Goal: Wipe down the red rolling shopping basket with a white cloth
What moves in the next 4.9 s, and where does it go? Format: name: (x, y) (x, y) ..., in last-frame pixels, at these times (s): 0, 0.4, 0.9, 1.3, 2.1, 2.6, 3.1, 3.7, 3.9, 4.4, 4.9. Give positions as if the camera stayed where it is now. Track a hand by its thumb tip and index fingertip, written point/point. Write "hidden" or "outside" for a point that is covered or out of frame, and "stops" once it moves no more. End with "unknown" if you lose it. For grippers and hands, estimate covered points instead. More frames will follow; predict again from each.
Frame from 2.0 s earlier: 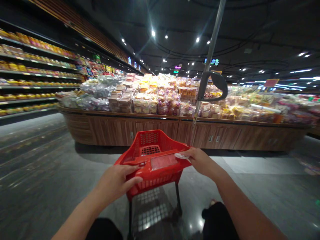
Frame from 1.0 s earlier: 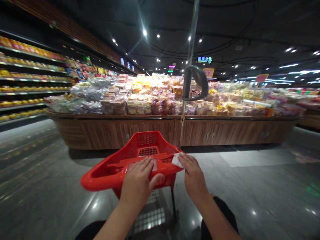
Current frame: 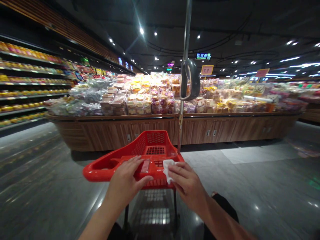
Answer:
white cloth: (168, 169) (161, 165) (162, 167) (157, 174) (178, 166) (173, 161) (173, 164) (168, 176) (168, 170) (162, 177) (162, 175)
left hand: (150, 176)/(144, 160) (149, 175)/(142, 160) (149, 175)/(142, 171) (144, 174)/(141, 172) (142, 173)/(137, 169) (140, 174)/(134, 169) (168, 178)/(165, 167) (160, 183)/(157, 170) (158, 185)/(155, 172) (152, 188)/(150, 174) (147, 192)/(144, 177)
right hand: (172, 180)/(164, 175) (163, 164)/(167, 170) (164, 166)/(163, 171) (160, 193)/(151, 186) (184, 176)/(177, 173) (177, 160)/(178, 165) (177, 164)/(175, 167) (176, 179)/(170, 177) (173, 172)/(166, 169) (170, 178)/(162, 172) (169, 181)/(160, 175)

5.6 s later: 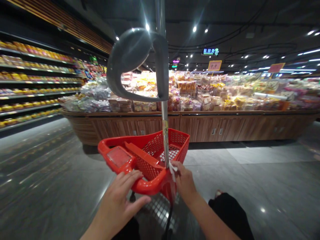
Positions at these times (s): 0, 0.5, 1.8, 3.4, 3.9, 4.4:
red rolling shopping basket: (155, 162) (156, 166) (163, 165) stops
white cloth: (173, 170) (171, 170) (160, 177) (144, 143) (146, 139) (148, 135)
left hand: (147, 197)/(143, 175) (141, 198)/(137, 177) (149, 185)/(146, 178) (131, 181)/(129, 175) stops
right hand: (176, 169)/(170, 164) (175, 170)/(166, 166) (169, 182)/(159, 177) (148, 146)/(142, 147) unknown

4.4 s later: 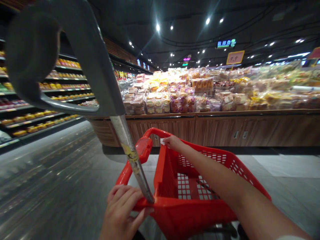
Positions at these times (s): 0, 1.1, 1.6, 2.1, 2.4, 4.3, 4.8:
white cloth: (163, 141) (158, 182) (185, 193) (198, 194) (184, 194) outside outside
left hand: (147, 206)/(144, 199) (151, 201)/(147, 194) (152, 201)/(146, 192) (150, 198)/(145, 190) (149, 194)/(143, 187) unknown
right hand: (166, 144)/(165, 148) (169, 183)/(158, 190) (196, 205)/(178, 197) (209, 210)/(191, 195) (198, 211)/(180, 198) outside unknown

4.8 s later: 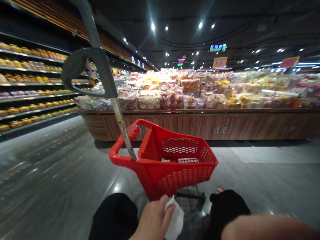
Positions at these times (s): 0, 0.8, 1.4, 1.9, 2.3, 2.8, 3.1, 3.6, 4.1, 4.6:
red rolling shopping basket: (169, 160) (169, 160) (169, 160) (169, 160) (169, 160) (169, 160) (169, 160) (165, 159) stops
white cloth: (174, 217) (175, 184) (178, 194) (173, 192) (168, 193) (170, 190) (167, 159) (165, 166) (162, 165) (178, 166)
left hand: (174, 208)/(173, 215) (169, 178)/(173, 181) (168, 194)/(172, 194) (170, 187)/(169, 188) (169, 185)/(167, 188) (169, 179)/(172, 185) (137, 167)/(135, 160) (138, 160)/(133, 157) stops

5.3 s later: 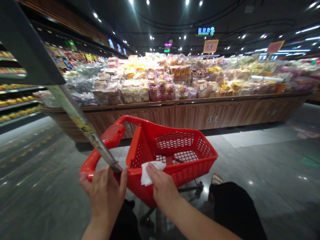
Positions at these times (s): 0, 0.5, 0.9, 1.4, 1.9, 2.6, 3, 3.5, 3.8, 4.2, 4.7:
red rolling shopping basket: (157, 161) (158, 163) (157, 161) (155, 161) (153, 159) (152, 159) (151, 158) (150, 157) (151, 158) (151, 157) (148, 156)
white cloth: (150, 171) (159, 172) (174, 169) (183, 167) (187, 167) (180, 168) (192, 166) (193, 165) (188, 167) (201, 161) (192, 168)
right hand: (160, 183)/(148, 167) (165, 182)/(153, 166) (178, 178)/(166, 163) (186, 177)/(175, 162) (190, 177)/(180, 162) (188, 178)/(178, 162) (196, 176)/(188, 160) (197, 176)/(188, 160) (193, 179)/(182, 162) (209, 171)/(200, 159) (202, 175)/(190, 164)

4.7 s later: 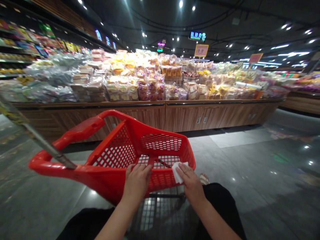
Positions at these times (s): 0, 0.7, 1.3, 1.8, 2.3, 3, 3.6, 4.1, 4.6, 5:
red rolling shopping basket: (131, 161) (127, 158) (125, 157) (124, 158) (121, 159) (120, 159) (120, 159) (122, 159) (118, 161) (116, 161)
white cloth: (178, 171) (201, 169) (187, 170) (185, 177) (196, 167) (186, 178) (176, 182) (166, 177) (177, 188) (181, 177)
left hand: (149, 171)/(153, 168) (139, 171)/(143, 169) (138, 172)/(141, 170) (137, 172)/(140, 170) (133, 175)/(137, 171) (133, 176)/(136, 173) (134, 176)/(137, 173) (137, 175)/(141, 172) (155, 189)/(159, 178) (168, 193)/(165, 194)
right hand: (188, 179)/(177, 167) (203, 168)/(199, 158) (196, 183)/(185, 170) (195, 186)/(183, 173) (195, 168)/(194, 163) (190, 185)/(182, 181) (183, 187)/(173, 179) (174, 183)/(162, 174) (181, 194)/(170, 183) (189, 188)/(177, 178)

